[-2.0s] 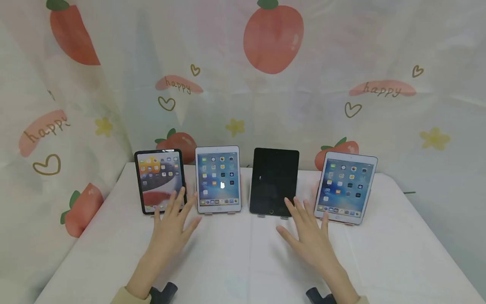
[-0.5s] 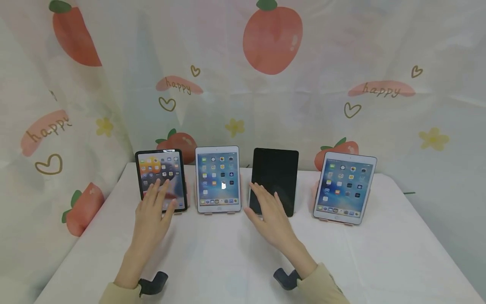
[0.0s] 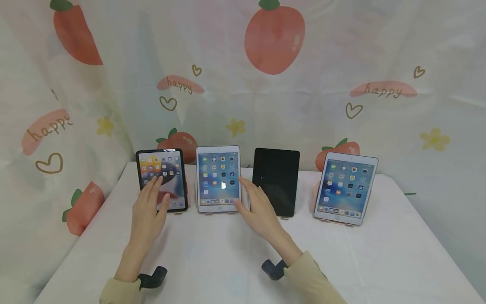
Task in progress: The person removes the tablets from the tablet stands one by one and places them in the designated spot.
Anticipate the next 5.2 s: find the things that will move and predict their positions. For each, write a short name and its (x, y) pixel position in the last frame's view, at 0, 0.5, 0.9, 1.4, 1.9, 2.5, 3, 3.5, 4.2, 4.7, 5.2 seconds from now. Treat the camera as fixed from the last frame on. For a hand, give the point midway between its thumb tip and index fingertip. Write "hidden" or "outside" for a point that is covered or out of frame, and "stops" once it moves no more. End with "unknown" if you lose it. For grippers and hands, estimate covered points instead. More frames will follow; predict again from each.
left hand: (174, 187) (165, 183) (160, 179) (154, 174) (147, 169) (142, 161) (143, 157) stops
right hand: (245, 188) (232, 182) (223, 178) (210, 174) (202, 167) (196, 160) (191, 157) stops

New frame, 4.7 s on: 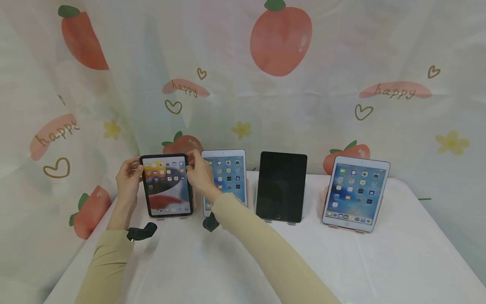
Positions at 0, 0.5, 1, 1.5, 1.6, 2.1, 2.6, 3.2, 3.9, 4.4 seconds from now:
black-framed tablet with colorful screen: (166, 185) (165, 186) (165, 188) (164, 196) (164, 197) (164, 207) (162, 218) (162, 229) (161, 241) (161, 246)
left hand: (151, 161) (150, 161) (149, 161) (147, 168) (147, 169) (146, 176) (146, 185) (148, 194) (151, 207) (152, 213)
right hand: (197, 160) (197, 160) (197, 161) (197, 169) (197, 171) (198, 178) (198, 188) (198, 198) (198, 208) (198, 214)

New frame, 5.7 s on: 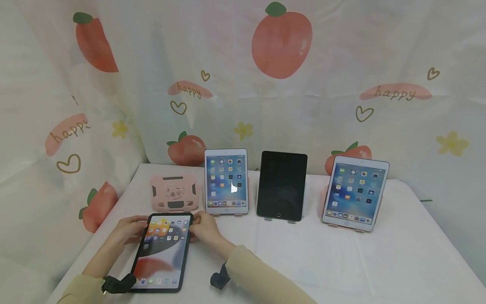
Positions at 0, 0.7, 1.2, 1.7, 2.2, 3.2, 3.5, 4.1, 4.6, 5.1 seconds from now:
left hand: (156, 220) (157, 220) (157, 220) (159, 217) (172, 208) (193, 192) (198, 189) (204, 181) (207, 172) (208, 166)
right hand: (200, 223) (200, 223) (200, 222) (206, 221) (220, 211) (249, 196) (253, 191) (257, 177) (258, 168) (257, 163)

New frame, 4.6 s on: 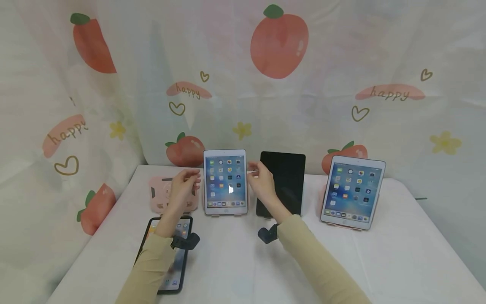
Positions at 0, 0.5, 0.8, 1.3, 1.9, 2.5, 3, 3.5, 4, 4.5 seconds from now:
left hand: (206, 173) (208, 167) (208, 164) (211, 162) (212, 161) (212, 161) (212, 162) (211, 162) (210, 163) (210, 168)
right hand: (257, 168) (256, 163) (255, 160) (253, 158) (255, 158) (255, 157) (255, 157) (255, 159) (256, 160) (257, 165)

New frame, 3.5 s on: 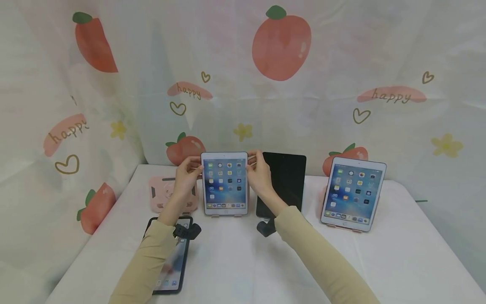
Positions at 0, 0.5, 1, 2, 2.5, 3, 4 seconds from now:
white tablet with blue screen: (225, 183) (225, 185) (225, 192) (225, 216) (225, 227) (224, 239) (222, 251)
left hand: (211, 163) (211, 164) (210, 168) (210, 188) (210, 196) (210, 206) (209, 219)
right hand: (256, 160) (257, 160) (258, 166) (259, 187) (259, 196) (258, 205) (255, 218)

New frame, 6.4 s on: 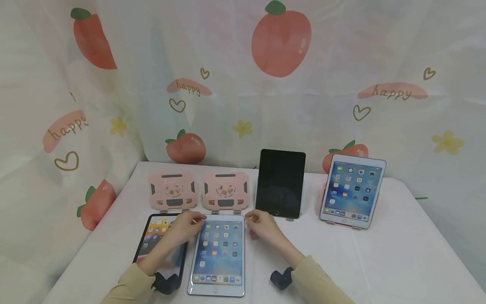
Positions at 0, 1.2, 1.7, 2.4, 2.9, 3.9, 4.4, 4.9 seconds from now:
left hand: (214, 220) (243, 204) (249, 194) (255, 183) (262, 178) (268, 160) stops
right hand: (255, 219) (288, 207) (299, 199) (309, 184) (313, 175) (317, 161) (314, 160) (312, 160)

